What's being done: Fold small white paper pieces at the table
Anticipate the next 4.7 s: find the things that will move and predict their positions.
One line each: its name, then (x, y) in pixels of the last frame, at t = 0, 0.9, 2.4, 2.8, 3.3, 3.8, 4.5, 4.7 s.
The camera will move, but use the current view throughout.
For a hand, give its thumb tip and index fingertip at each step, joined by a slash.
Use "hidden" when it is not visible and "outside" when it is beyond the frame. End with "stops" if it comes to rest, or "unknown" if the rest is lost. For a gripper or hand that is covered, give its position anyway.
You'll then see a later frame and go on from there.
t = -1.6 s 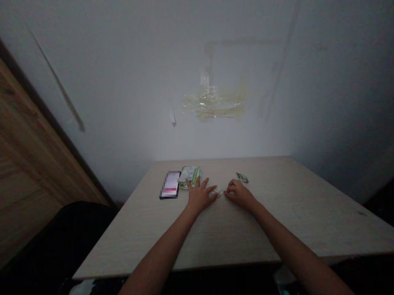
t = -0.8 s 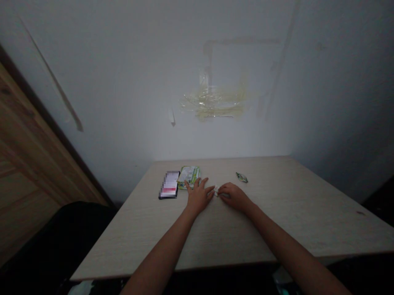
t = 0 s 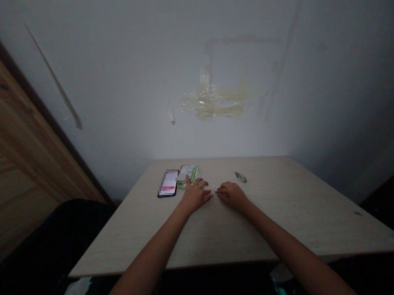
left hand: (212, 196)/(213, 194) (211, 193)/(212, 193) (212, 193)/(214, 186) (214, 193)/(213, 186) (216, 195)/(214, 186) (213, 196)/(213, 193) stops

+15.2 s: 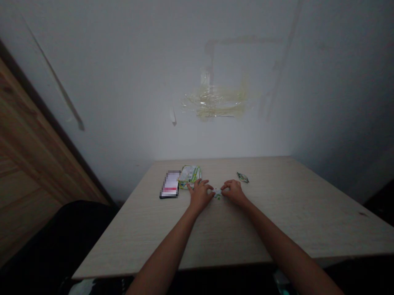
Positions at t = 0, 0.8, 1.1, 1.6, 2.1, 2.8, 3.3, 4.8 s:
small white and green folded paper: (218, 194) (217, 192) (219, 186) (218, 186) (219, 188) (218, 191) (218, 193) (217, 190)
right hand: (223, 192)/(222, 190) (222, 189)/(222, 188) (225, 185)/(225, 185) (225, 188)/(223, 188) (228, 190)/(219, 188) (227, 192)/(218, 190) (223, 192)/(218, 191) (221, 190)/(221, 189)

